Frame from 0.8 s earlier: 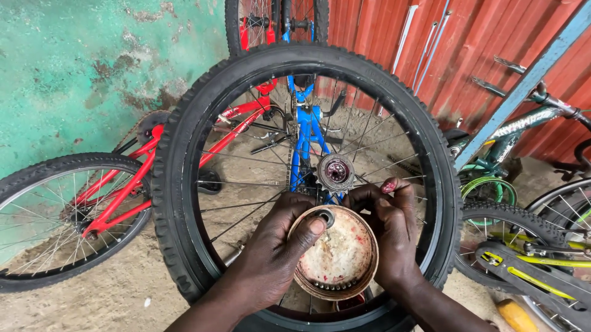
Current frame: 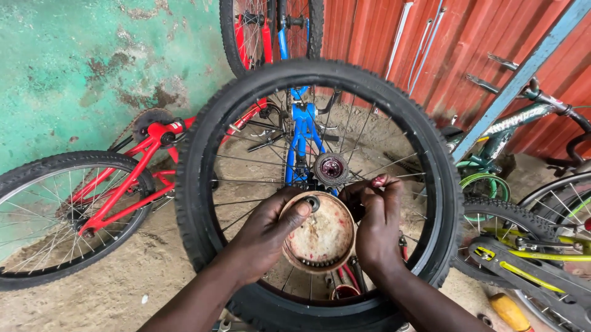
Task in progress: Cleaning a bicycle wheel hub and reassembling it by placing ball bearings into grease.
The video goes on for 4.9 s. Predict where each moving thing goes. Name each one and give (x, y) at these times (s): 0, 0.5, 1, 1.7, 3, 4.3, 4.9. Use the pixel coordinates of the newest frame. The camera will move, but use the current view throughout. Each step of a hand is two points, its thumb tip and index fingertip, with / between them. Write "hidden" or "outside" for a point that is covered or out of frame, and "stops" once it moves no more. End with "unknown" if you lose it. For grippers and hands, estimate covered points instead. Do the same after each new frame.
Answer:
black bicycle wheel with knobby tire: (319, 192) (323, 194) (315, 209) (317, 214) (321, 215) (322, 159) (325, 185)
round tin lid with ball bearings: (319, 231) (312, 228) (308, 230) (296, 230) (262, 216) (267, 218) (272, 239)
left hand: (306, 207)/(317, 203) (307, 210)/(311, 220) (301, 212)/(303, 226) (291, 216)/(290, 232) (258, 201)/(261, 214) (262, 201)/(263, 213) (268, 221)/(270, 227)
right hand: (371, 199)/(370, 188) (347, 196)/(354, 191) (340, 199)/(345, 198) (333, 211)/(346, 203) (346, 203)/(352, 214) (364, 131)/(351, 146) (354, 151)/(357, 169)

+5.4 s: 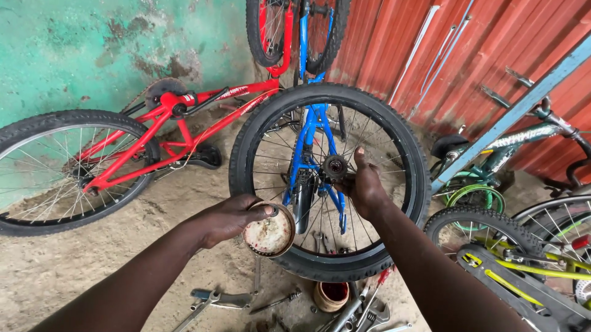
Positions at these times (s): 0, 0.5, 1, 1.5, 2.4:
black bicycle wheel with knobby tire: (330, 178) (329, 188) (328, 187) (325, 191) (326, 196)
round tin lid with ball bearings: (269, 230) (263, 234) (282, 215) (311, 210) (302, 241)
left hand: (272, 211)/(270, 217) (269, 217)/(261, 229) (275, 198)/(279, 204) (301, 195)/(303, 205) (295, 220)/(296, 232)
right hand: (360, 147)/(361, 165) (362, 160)/(358, 177) (351, 168)/(349, 180) (337, 188)/(360, 182) (353, 220)/(328, 204)

